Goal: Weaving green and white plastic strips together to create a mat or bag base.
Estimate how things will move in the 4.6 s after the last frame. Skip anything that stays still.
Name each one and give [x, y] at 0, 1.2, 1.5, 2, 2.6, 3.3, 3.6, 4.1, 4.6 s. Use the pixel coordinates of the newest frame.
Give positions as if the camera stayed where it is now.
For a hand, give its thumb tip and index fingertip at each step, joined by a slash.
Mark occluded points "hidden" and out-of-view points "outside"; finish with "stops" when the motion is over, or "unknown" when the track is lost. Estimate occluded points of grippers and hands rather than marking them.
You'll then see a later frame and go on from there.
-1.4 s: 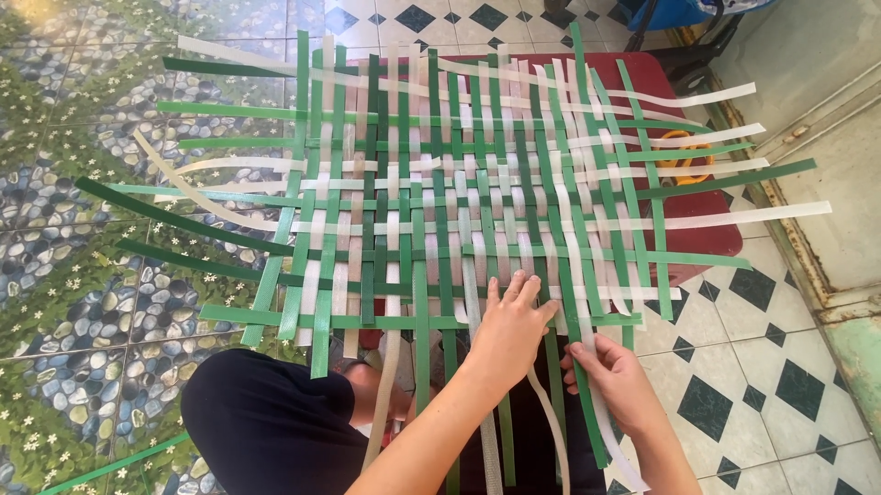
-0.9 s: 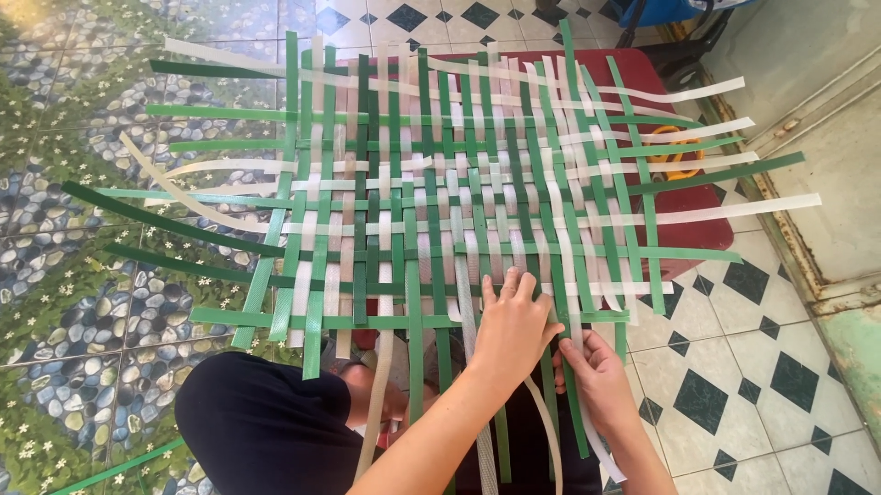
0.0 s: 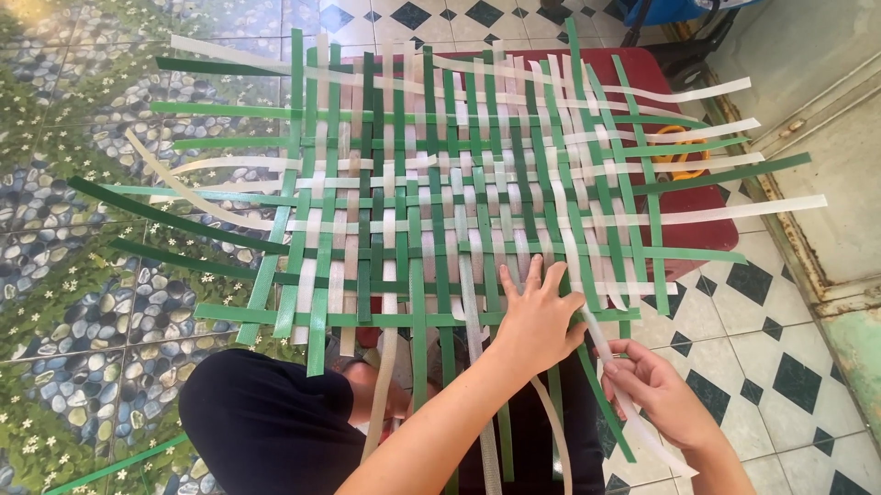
left hand: [582, 325]/[577, 305] [564, 344]/[574, 299] [560, 344]/[563, 314] [559, 337]/[566, 319] [559, 339]/[563, 321] [558, 332]/[564, 318] [559, 331]/[563, 317] [556, 340]/[555, 315] [553, 341]/[549, 319]
right hand: [606, 365]/[598, 359] [634, 336]/[636, 344] [626, 354]/[617, 346] [617, 379]/[623, 364] [667, 322]/[645, 316] [641, 357]/[632, 354] [581, 395]/[591, 357] [630, 338]/[595, 335] [581, 336]/[575, 335]

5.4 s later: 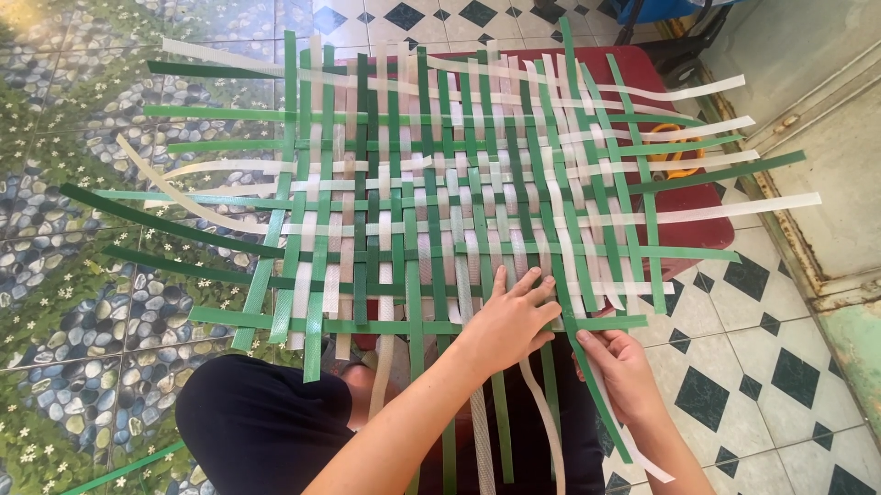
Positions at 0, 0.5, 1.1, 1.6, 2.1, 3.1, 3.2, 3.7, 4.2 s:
left hand: [550, 335]/[551, 314] [533, 323]/[548, 315] [536, 326]/[549, 312] [544, 346]/[549, 305] [530, 325]/[548, 294] [533, 320]/[549, 295] [533, 321]/[549, 295] [539, 346]/[549, 297] [504, 308]/[546, 297]
right hand: [580, 333]/[571, 330] [578, 329]/[572, 321] [581, 329]/[572, 332] [578, 332]/[575, 336] [577, 333]/[570, 336] [584, 330]/[573, 329] [584, 329]/[574, 329] [572, 336]/[554, 322] [557, 343]/[545, 341]

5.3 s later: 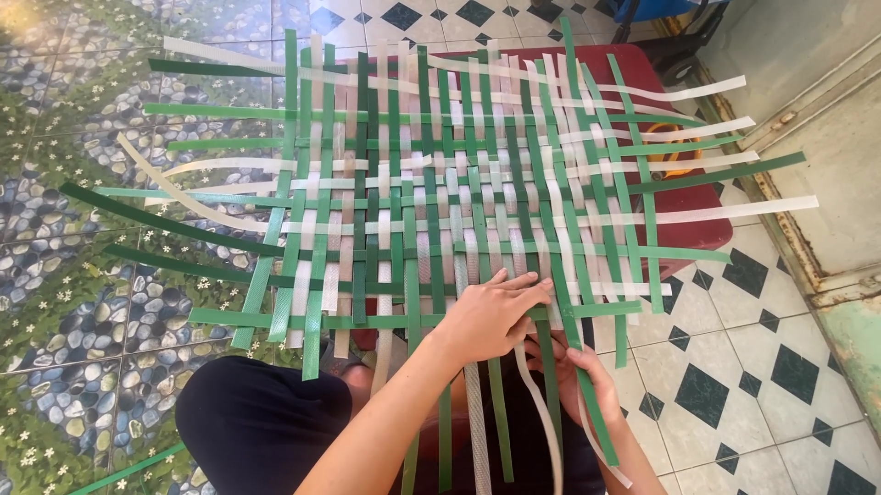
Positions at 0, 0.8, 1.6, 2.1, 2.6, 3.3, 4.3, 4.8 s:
green plastic strip: [416, 322] [416, 322] [417, 322] [410, 321] [415, 320] [419, 320] [429, 308] [432, 313]
left hand: [524, 314]/[549, 296] [531, 323]/[547, 291] [528, 350]/[544, 298] [498, 305]/[503, 279] [453, 383]/[467, 367] [450, 334]/[450, 282] [448, 315]/[445, 303] [452, 318]/[445, 310]
right hand: [567, 346]/[535, 321] [568, 344]/[531, 334] [589, 309]/[570, 316] [585, 310]/[568, 329] [582, 301]/[568, 324] [581, 313]/[583, 266] [584, 312]/[583, 302] [587, 320]/[589, 309]

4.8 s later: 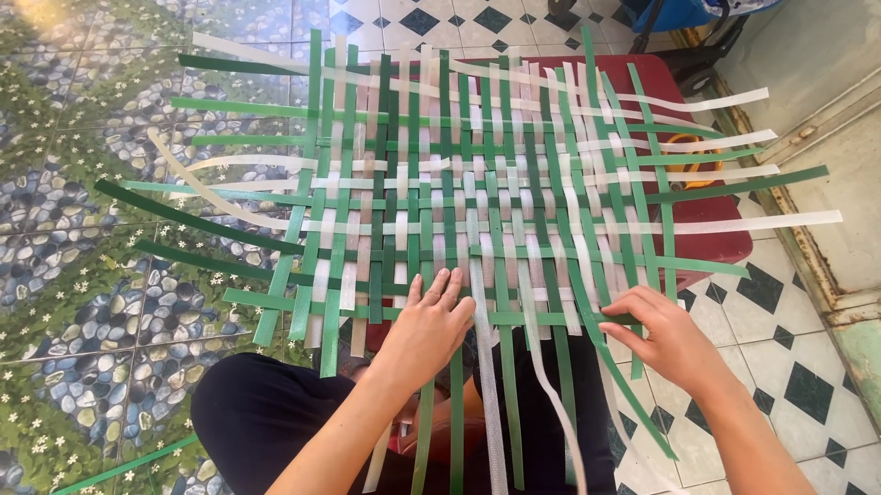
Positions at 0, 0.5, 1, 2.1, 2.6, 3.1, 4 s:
green plastic strip: [449, 316] [469, 326] [469, 333] [504, 438] [534, 468] [549, 470] [565, 390]
left hand: [468, 322]/[462, 314] [470, 335]/[459, 319] [472, 341]/[458, 318] [475, 385]/[461, 306] [482, 376]/[463, 305] [472, 402]/[492, 390] [407, 441]/[366, 459]
right hand: [604, 329]/[606, 318] [629, 352]/[633, 337] [622, 363]/[631, 351] [647, 400]/[689, 400] [656, 409]/[706, 413] [674, 404]/[724, 415] [714, 398]/[761, 396]

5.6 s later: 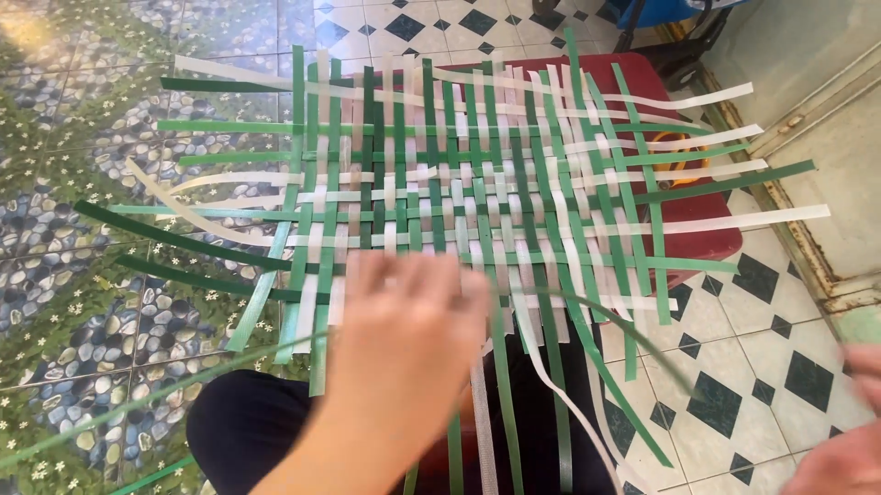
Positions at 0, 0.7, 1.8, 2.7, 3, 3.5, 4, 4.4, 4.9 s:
woven mat of green and white plastic strips: [454, 205] [460, 204] [431, 200] stops
green plastic strip: [344, 330] [817, 235] [684, 224] [633, 349] [635, 345] [632, 328] [634, 332] [635, 331] [624, 345]
left hand: [437, 308]/[461, 278] [484, 313]/[466, 246] [465, 291]/[433, 232] [549, 255]/[549, 230] [559, 276]/[549, 255] [557, 278]/[544, 248] [557, 278]/[543, 248] [556, 278]/[543, 249] [553, 267]/[537, 257]

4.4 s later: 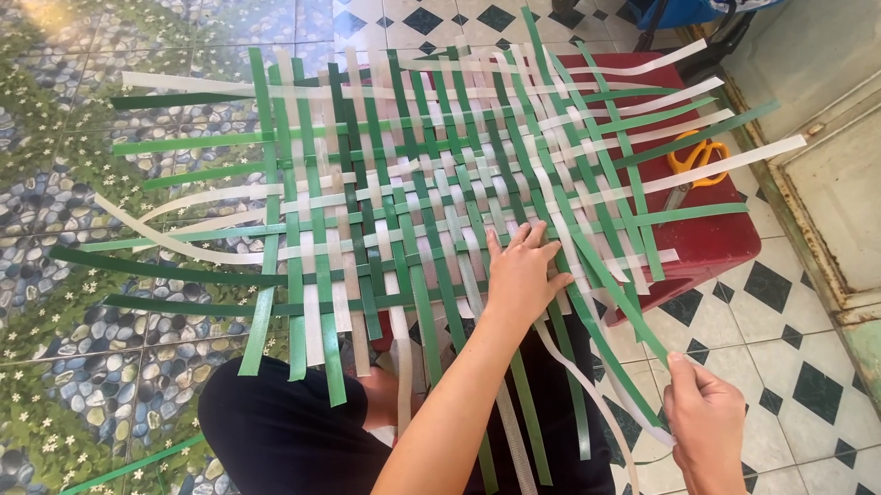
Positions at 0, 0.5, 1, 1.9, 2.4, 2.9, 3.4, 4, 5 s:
green plastic strip: [647, 334] [634, 348] [641, 339] [637, 350] [638, 344] [640, 344] [642, 349] [636, 348] [621, 329]
left hand: [568, 278]/[556, 248] [565, 267]/[550, 256] [556, 245]/[561, 235] [571, 245]/[567, 232] [554, 242]/[573, 240] [564, 233]/[579, 231] [565, 236]/[575, 231] [561, 233]/[579, 223] [546, 228]/[556, 199]
right hand: [672, 355]/[665, 390] [664, 372]/[666, 421] [664, 374]/[666, 423] [661, 383]/[650, 415] [664, 375]/[648, 402] [667, 374]/[650, 404] [663, 375]/[648, 393] [645, 352]/[628, 381] [620, 306]/[611, 336]

